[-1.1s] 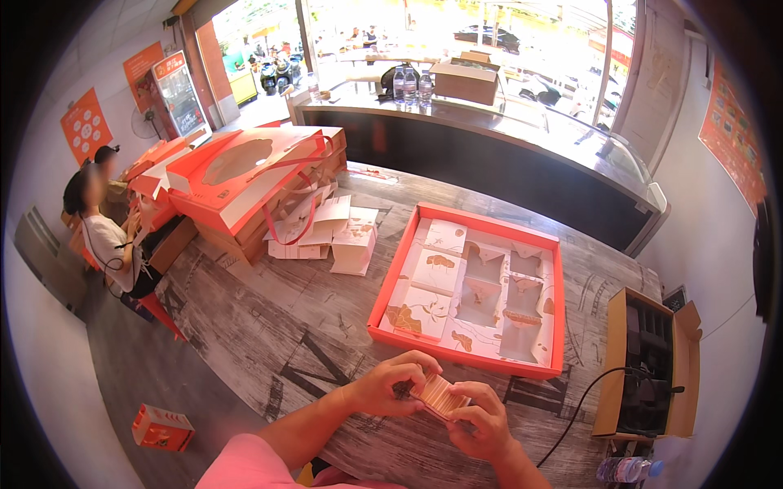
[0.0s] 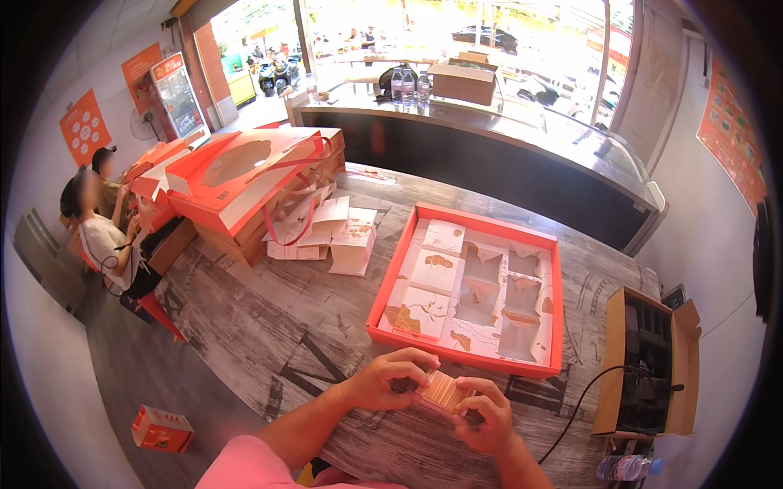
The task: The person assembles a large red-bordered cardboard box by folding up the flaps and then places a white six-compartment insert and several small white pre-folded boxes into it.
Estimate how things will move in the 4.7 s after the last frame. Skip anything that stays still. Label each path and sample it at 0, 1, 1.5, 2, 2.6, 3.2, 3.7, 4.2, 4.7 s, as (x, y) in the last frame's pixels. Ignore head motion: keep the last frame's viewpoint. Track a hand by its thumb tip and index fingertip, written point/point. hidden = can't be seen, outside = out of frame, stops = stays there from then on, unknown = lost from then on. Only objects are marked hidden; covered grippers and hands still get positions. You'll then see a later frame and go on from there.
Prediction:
small white folded box with gold pattern: (442, 394) (442, 393) (441, 388) (447, 384) (445, 383) (431, 340) (471, 293) (472, 297) (486, 310)
left hand: (421, 396)/(426, 387) (425, 402)/(426, 393) (422, 387)/(423, 372) (429, 417)/(442, 377) (421, 407)/(430, 373) (416, 375)/(409, 330) (452, 302)/(468, 279) (455, 306)/(471, 283) (490, 326)/(504, 309)
right hand: (456, 414)/(460, 407) (453, 413)/(463, 406) (446, 416)/(473, 365) (460, 405)/(485, 358) (452, 420)/(478, 363) (456, 396)/(470, 367) (456, 393)/(465, 371) (455, 392)/(465, 372) (449, 401)/(463, 375)

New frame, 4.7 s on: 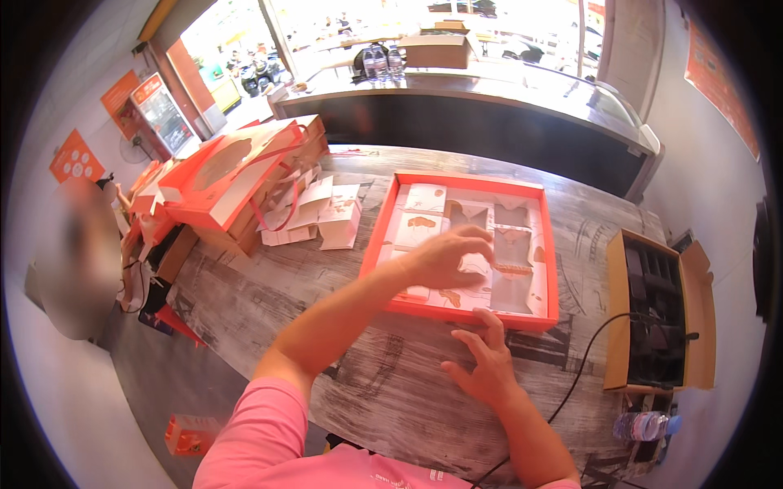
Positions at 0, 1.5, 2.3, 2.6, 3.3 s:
flat white box blank with gold stripes: (313, 199) (313, 199) (339, 183) (413, 233) (492, 332)
left hand: (478, 280)/(490, 261) (365, 233)/(368, 215) (303, 225)/(301, 225) (352, 269)/(354, 271) (428, 343)/(436, 347)
right hand: (448, 363)/(457, 334) (444, 371)/(448, 342) (442, 374)/(444, 344) (443, 375)/(464, 324) (464, 395)/(450, 345)

